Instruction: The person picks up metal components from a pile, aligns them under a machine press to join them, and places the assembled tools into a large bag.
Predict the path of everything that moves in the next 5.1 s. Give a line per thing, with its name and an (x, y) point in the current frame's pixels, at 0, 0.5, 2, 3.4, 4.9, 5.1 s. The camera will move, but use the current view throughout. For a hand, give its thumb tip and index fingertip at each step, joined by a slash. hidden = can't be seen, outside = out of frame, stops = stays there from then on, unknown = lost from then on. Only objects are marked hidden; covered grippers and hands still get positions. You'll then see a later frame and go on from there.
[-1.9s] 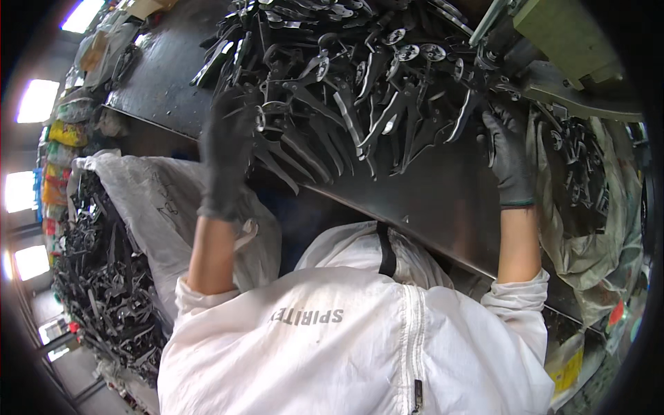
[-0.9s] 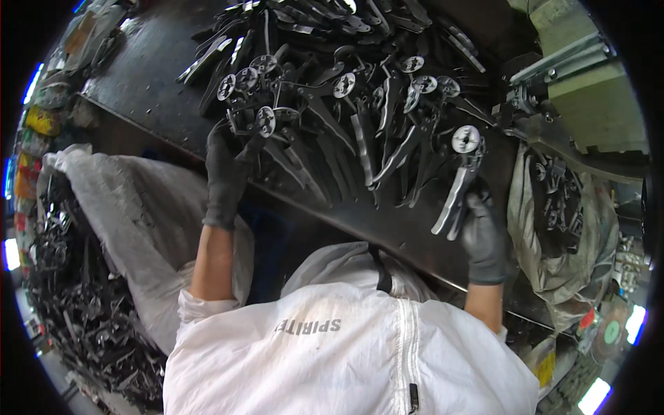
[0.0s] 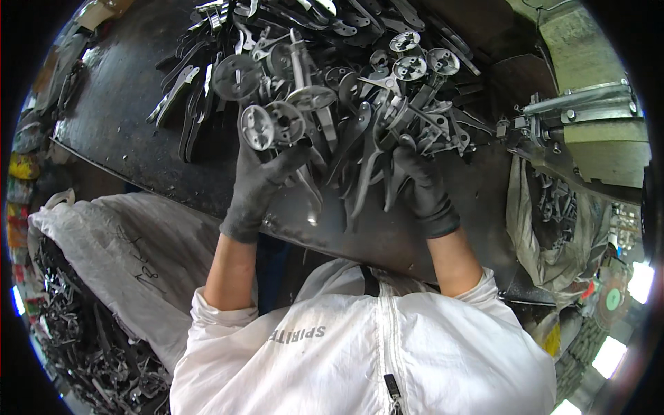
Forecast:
bunch of assembled clamp pliers: (342, 114) (349, 100) (387, 120) hidden hidden hidden
left hand: (304, 150)/(285, 116) (306, 148)/(304, 133) (352, 181)/(350, 162) unknown
right hand: (405, 160)/(396, 144) (381, 161)/(377, 136) (418, 192)/(409, 177) unknown

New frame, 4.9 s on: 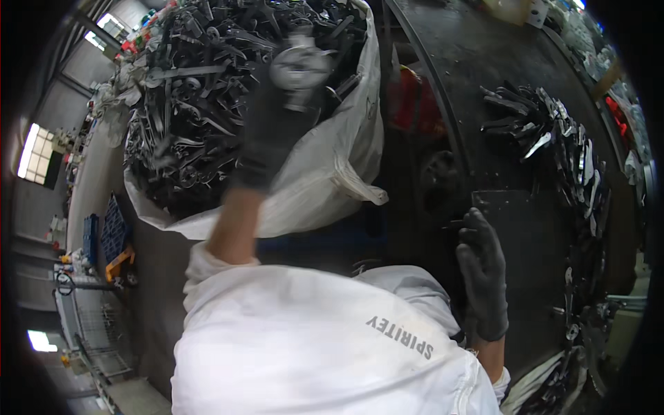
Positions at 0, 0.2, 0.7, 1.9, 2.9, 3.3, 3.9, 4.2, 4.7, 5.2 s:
clamp pliers with round pads: (299, 71) (164, 89) hidden hidden hidden hidden hidden hidden hidden hidden
steel locking clamp pliers: hidden hidden hidden (553, 266) (564, 287) (558, 288) (560, 293) (554, 297) (521, 281) (521, 281)
flat steel lever handle: hidden hidden hidden (571, 266) (574, 283) (566, 285) (567, 270) (566, 284) (560, 298) (556, 282)
left hand: (329, 143)/(325, 121) (226, 126)/(192, 103) (462, 145)/(473, 128) (563, 280)/(559, 280) (568, 300)/(566, 296) (556, 300)/(556, 298) (571, 275)/(563, 276) (567, 288)/(559, 289) (556, 301)/(551, 302) (560, 286)/(552, 288)
right hand: (457, 249)/(470, 214) (466, 251)/(475, 220) (479, 270)/(489, 245) (565, 339)/(569, 335) (570, 317)/(567, 314) (556, 315)/(558, 309) (564, 318)/(563, 314) (557, 323)/(556, 318) (560, 369)/(569, 362) (566, 375)/(574, 369)

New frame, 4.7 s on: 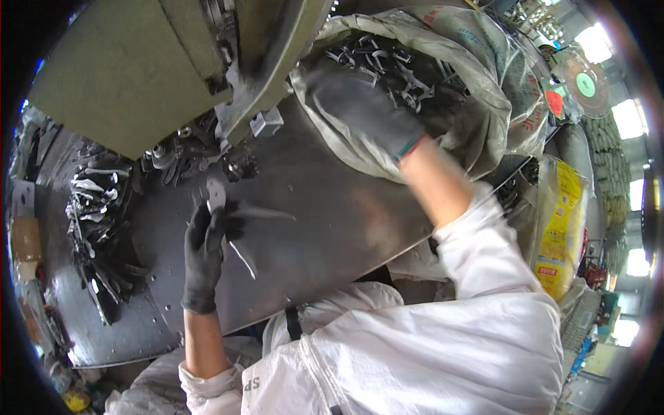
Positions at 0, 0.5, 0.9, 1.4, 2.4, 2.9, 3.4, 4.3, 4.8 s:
steel locking clamp pliers: hidden hidden (233, 160) (223, 171) (212, 195) (264, 206) (171, 275) stops
steel locking clamp pliers: hidden hidden hidden hidden hidden hidden (386, 84) (254, 144) (237, 162)
flat steel lever handle: (216, 199) (202, 212) (219, 172) (224, 168) hidden hidden hidden hidden hidden
flat steel lever handle: hidden hidden hidden hidden (121, 263) (239, 170) (199, 195) (218, 174) hidden
left hand: (219, 213)/(228, 205) (202, 207)/(215, 206) (218, 178)/(229, 177) (222, 169)/(230, 172) (129, 266)/(107, 259) (247, 207)/(241, 200) (200, 206)/(209, 207) (215, 184)/(228, 185) (180, 173)/(179, 167)
right hand: (333, 99)/(319, 84) (341, 80)/(330, 68) (243, 161)/(236, 159) (246, 165)/(236, 158) (254, 180)/(249, 175) (260, 170)/(250, 165) (414, 95)/(410, 79) (245, 156)/(242, 156) (244, 165)/(244, 163)

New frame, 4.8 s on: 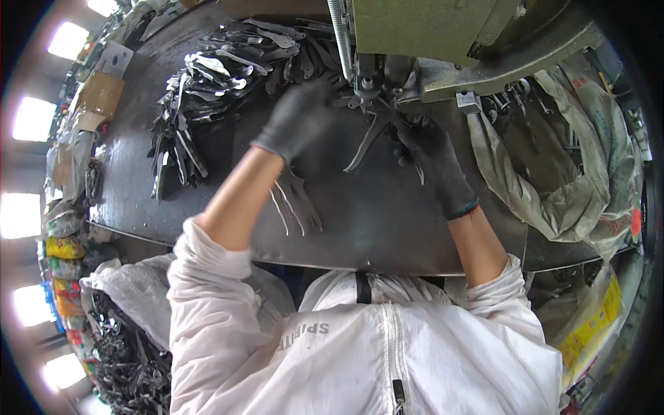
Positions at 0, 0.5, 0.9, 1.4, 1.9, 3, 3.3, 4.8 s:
steel locking clamp pliers: (382, 118) (377, 119) (376, 124) (321, 186) stops
steel locking clamp pliers: hidden hidden hidden (523, 99) (425, 120) (385, 116) (375, 120) (305, 167)
flat steel lever handle: hidden hidden (298, 109) (339, 127) (372, 117) hidden hidden hidden
flat steel lever handle: hidden hidden hidden hidden hidden hidden (175, 143) (371, 116)
left hand: (325, 100)/(323, 95) (236, 58)/(231, 62) (294, 138)/(303, 115) (348, 140)/(344, 143) (369, 120)/(373, 126) (208, 118)/(190, 106) (191, 153)/(186, 149) (367, 119)/(373, 126)
right hand: (399, 124)/(396, 123) (396, 133)/(396, 127) (397, 140)/(394, 132) (528, 106)/(529, 92) (427, 117)/(421, 116) (410, 130)/(407, 122) (407, 135)/(401, 127) (430, 107)/(421, 99)

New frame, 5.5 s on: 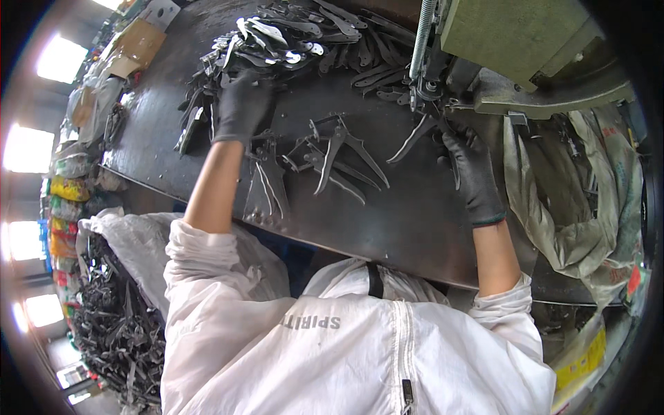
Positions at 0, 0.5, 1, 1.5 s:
steel locking clamp pliers: (431, 121) (425, 122) (420, 159) (376, 175)
flat steel lever handle: hidden (220, 112) (437, 135) (406, 113)
left hand: (278, 84)/(267, 78) (219, 107)/(218, 97) (415, 147)/(413, 136) (401, 120)/(401, 131)
right hand: (450, 134)/(447, 129) (445, 141)/(439, 138) (457, 136)/(456, 122) (526, 118)/(523, 98)

